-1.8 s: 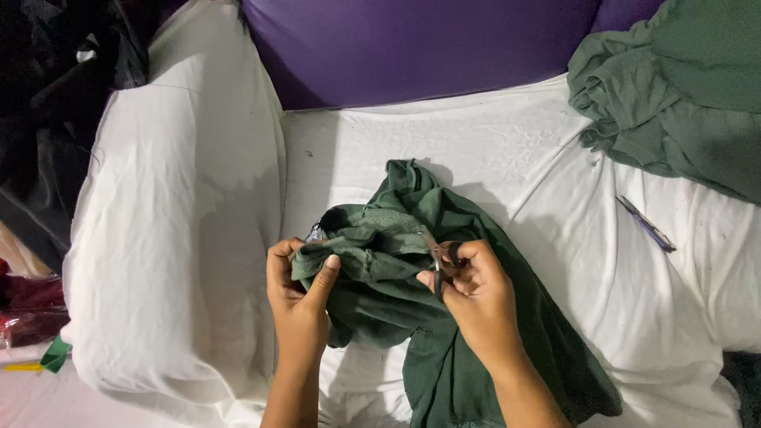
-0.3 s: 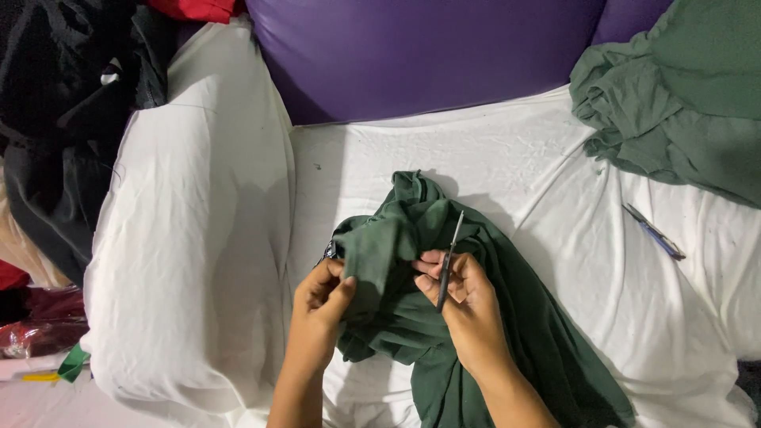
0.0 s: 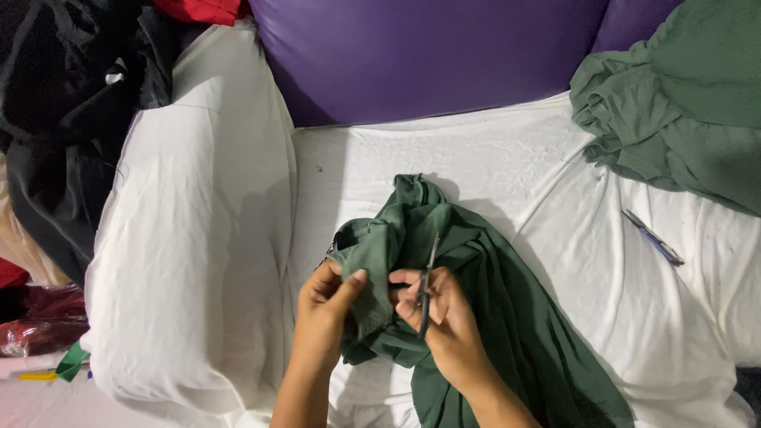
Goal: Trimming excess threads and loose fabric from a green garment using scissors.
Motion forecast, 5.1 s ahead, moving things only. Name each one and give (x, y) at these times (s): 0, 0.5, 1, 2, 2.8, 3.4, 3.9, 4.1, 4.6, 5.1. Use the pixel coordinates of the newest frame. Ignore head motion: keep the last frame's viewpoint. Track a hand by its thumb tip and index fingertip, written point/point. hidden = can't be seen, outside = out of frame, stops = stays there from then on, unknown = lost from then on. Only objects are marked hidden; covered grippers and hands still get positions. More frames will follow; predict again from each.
dark green garment with tag: (440, 321) (439, 316) (430, 312) (430, 311) (430, 308) stops
black-handled scissors: (427, 283) (413, 256) (446, 259) (426, 288) (395, 290) (443, 249) (454, 268) (452, 268) (454, 264) (462, 262)
left hand: (362, 274)/(353, 286) (338, 282)/(355, 269) (365, 276)/(360, 272) (360, 271)/(356, 249) (379, 283)/(371, 265) (406, 300)/(407, 296) (354, 277)/(331, 234) (359, 275)/(348, 249) (356, 275)/(352, 252) (330, 253)/(306, 288)
right hand: (402, 303)/(412, 296) (392, 274)/(410, 266) (422, 274)/(444, 271) (411, 301)/(434, 300) (406, 290)/(411, 287) (420, 263)/(437, 260) (427, 280)/(443, 276) (430, 279)/(446, 281) (434, 280)/(444, 277) (439, 275)/(451, 270)

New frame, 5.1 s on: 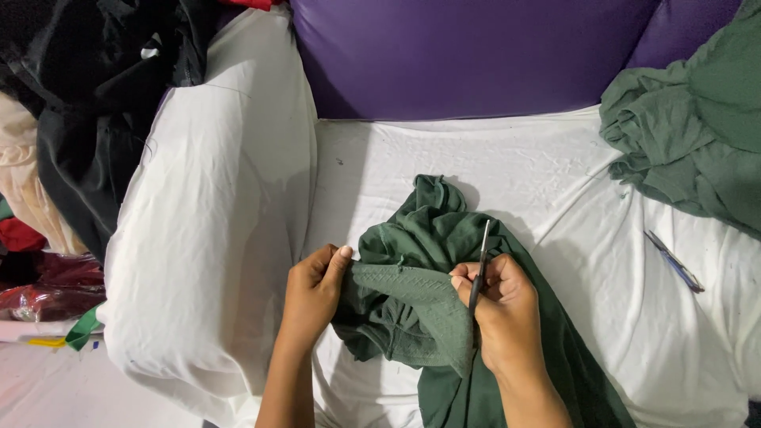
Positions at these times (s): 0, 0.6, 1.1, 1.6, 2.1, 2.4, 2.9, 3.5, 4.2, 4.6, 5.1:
dark green garment with tag: (446, 309) (442, 318) (439, 319) (434, 319) (435, 320) (440, 315) stops
black-handled scissors: (480, 269) (456, 287) (424, 293) (452, 294) (427, 291) (480, 269) (462, 277) (464, 275) (467, 276) (480, 274) (463, 269)
left hand: (348, 248)/(321, 281) (416, 297)/(420, 294) (404, 294)/(412, 290) (403, 289)/(400, 296) (405, 290)/(408, 294) (401, 286)/(402, 291) (366, 274)/(368, 252) (417, 297)/(411, 292) (368, 265)/(371, 256) (383, 271)/(383, 259) (377, 283)/(360, 241)
right hand: (456, 280)/(469, 276) (434, 296)/(454, 295) (436, 308)/(448, 299) (439, 289)/(461, 296) (424, 295)/(448, 298) (455, 277)/(475, 284) (446, 286)/(466, 290) (440, 287)/(451, 282) (444, 288)/(456, 287) (460, 280)/(480, 287) (443, 273)/(460, 273)

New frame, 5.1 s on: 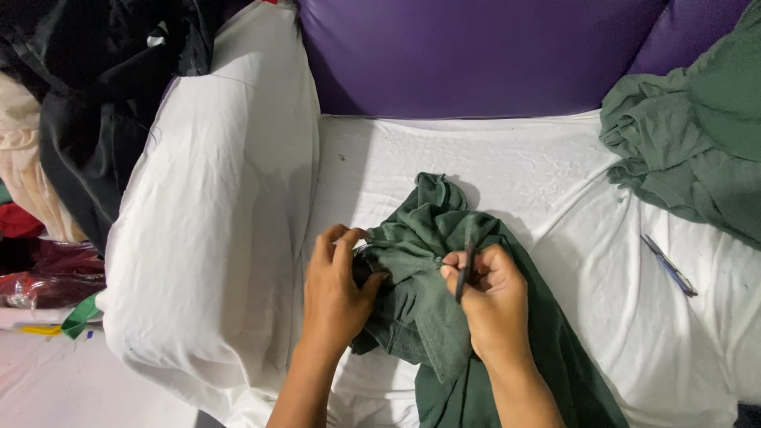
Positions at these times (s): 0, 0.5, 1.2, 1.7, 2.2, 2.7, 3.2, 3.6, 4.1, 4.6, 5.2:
dark green garment with tag: (446, 309) (450, 307) (443, 311) (432, 310) (435, 306) (429, 308) (433, 310) (430, 310) (434, 293) (433, 314) (443, 307)
black-handled scissors: (465, 266) (512, 258) (397, 301) (427, 253) (424, 282) (501, 299) (422, 295) (391, 299) (410, 338) (422, 264) (484, 272)
left hand: (379, 278)/(363, 236) (358, 256)/(365, 251) (362, 259)/(361, 270) (394, 300)/(373, 248) (367, 259)/(365, 267) (353, 249)/(354, 261) (349, 251)/(356, 240) (350, 253)/(355, 237) (345, 248)/(346, 232) (342, 252)/(348, 237) (322, 255)/(330, 241)
right hand: (445, 270)/(462, 270) (480, 267)/(496, 266) (404, 305)/(424, 299) (412, 266)/(445, 278) (403, 286)/(428, 283) (456, 322)/(483, 324) (403, 312)/(422, 298) (399, 307)/(412, 306) (386, 347)/(403, 341) (430, 267)/(441, 269) (473, 276)/(497, 285)

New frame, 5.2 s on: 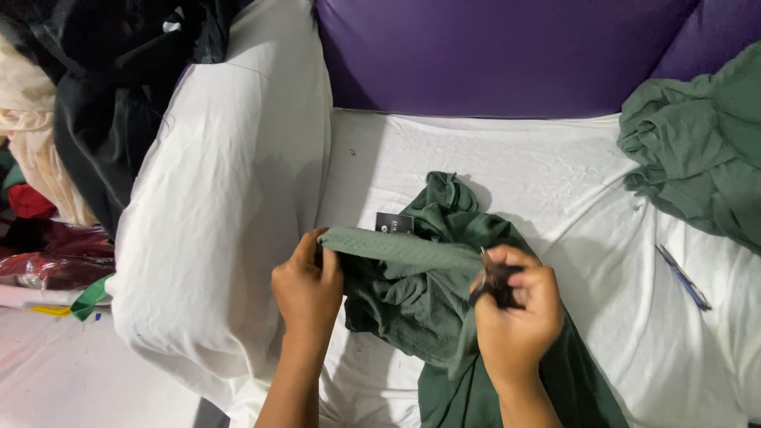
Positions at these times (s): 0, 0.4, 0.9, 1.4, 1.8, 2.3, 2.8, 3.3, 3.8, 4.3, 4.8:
dark green garment with tag: (449, 309) (440, 312) (434, 315) stops
black-handled scissors: (493, 276) (466, 278) (438, 268) (432, 281) (396, 274) (426, 272) (434, 281) (415, 264) (445, 256) (424, 286) (451, 293)
left hand: (329, 251)/(337, 237) (316, 233)/(326, 203) (361, 249)/(349, 217) (365, 257)/(348, 218) (377, 269)/(359, 215) (380, 268)/(357, 218) (378, 265)/(352, 217) (365, 249)/(352, 222) (369, 247)/(348, 227) (378, 257)/(351, 228) (358, 253)/(324, 217)
right hand: (482, 279)/(506, 290) (443, 283)/(461, 271) (428, 280)/(452, 285) (434, 280)/(447, 286) (414, 274)/(419, 276) (413, 273)/(440, 280) (415, 280)/(433, 288) (407, 272)/(421, 261) (425, 269)/(449, 275) (420, 281)/(433, 287) (425, 292)/(441, 302)

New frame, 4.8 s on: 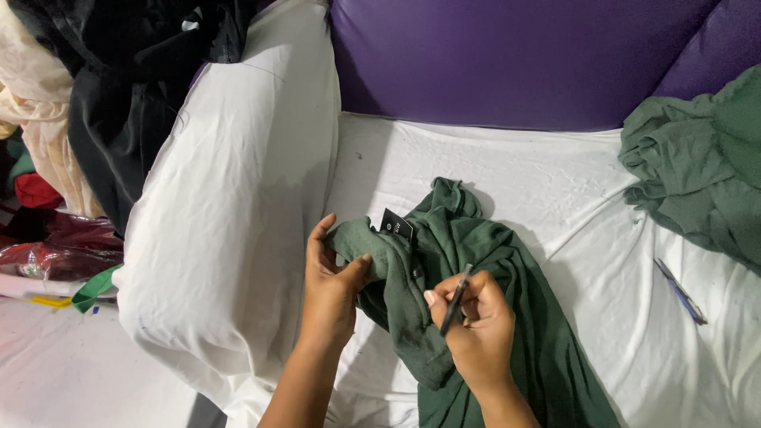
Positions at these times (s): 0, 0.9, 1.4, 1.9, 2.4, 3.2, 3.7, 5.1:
dark green garment with tag: (440, 321) (448, 298) (453, 312) (447, 313) (449, 316) (445, 314) (447, 312) (450, 296)
black-handled scissors: (457, 297) (426, 335) (428, 274) (442, 284) (413, 282) (451, 270) (471, 270) (450, 264)
left hand: (364, 255)/(332, 218) (356, 261)/(328, 258) (391, 273)/(374, 248) (387, 263)/(357, 270) (389, 263)/(361, 270) (401, 265)/(376, 267) (404, 265)/(382, 265) (411, 260)/(409, 254)
right hand: (431, 295)/(446, 306) (412, 340)/(438, 340) (413, 286)/(443, 290) (428, 292)/(454, 300) (429, 285)/(441, 289) (438, 267)/(458, 277) (447, 261)/(467, 268) (433, 257)/(455, 265)

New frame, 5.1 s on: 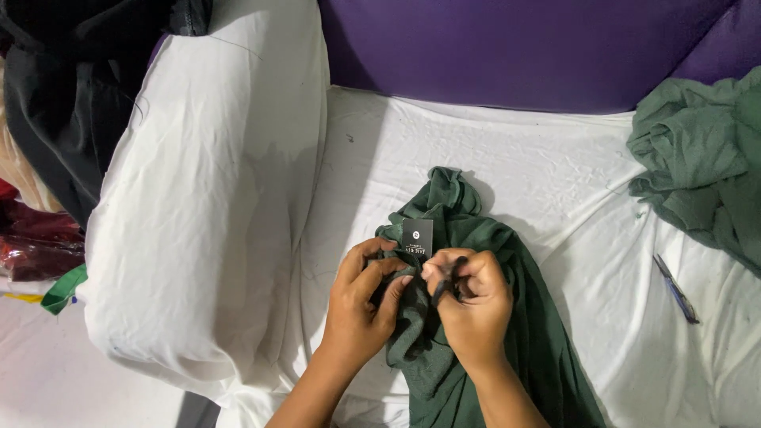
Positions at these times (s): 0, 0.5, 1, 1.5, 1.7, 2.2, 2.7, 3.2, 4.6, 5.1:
dark green garment with tag: (446, 315) (449, 312) (452, 308) (453, 303) (454, 305) (451, 309) (452, 308) (458, 312) (487, 344) (481, 347)
black-handled scissors: (447, 278) (430, 287) (426, 286) (427, 286) (429, 286) (425, 288) (426, 289) (430, 297) (474, 297) (500, 268)
left hand: (405, 275)/(404, 267) (395, 270)/(394, 262) (394, 270)/(393, 263) (392, 269)/(393, 261) (393, 267)/(393, 261) (389, 267)/(395, 263) (389, 268)/(395, 262) (397, 269)/(395, 261) (445, 281)/(441, 264) (427, 271)/(430, 259)
right hand: (428, 269)/(453, 280) (426, 312)/(467, 299) (440, 309)/(466, 302) (435, 302)/(464, 305) (429, 307)/(465, 301) (433, 308)/(461, 301) (435, 306)/(461, 301) (410, 314)/(444, 306) (446, 308)/(489, 307) (469, 277)/(488, 282)

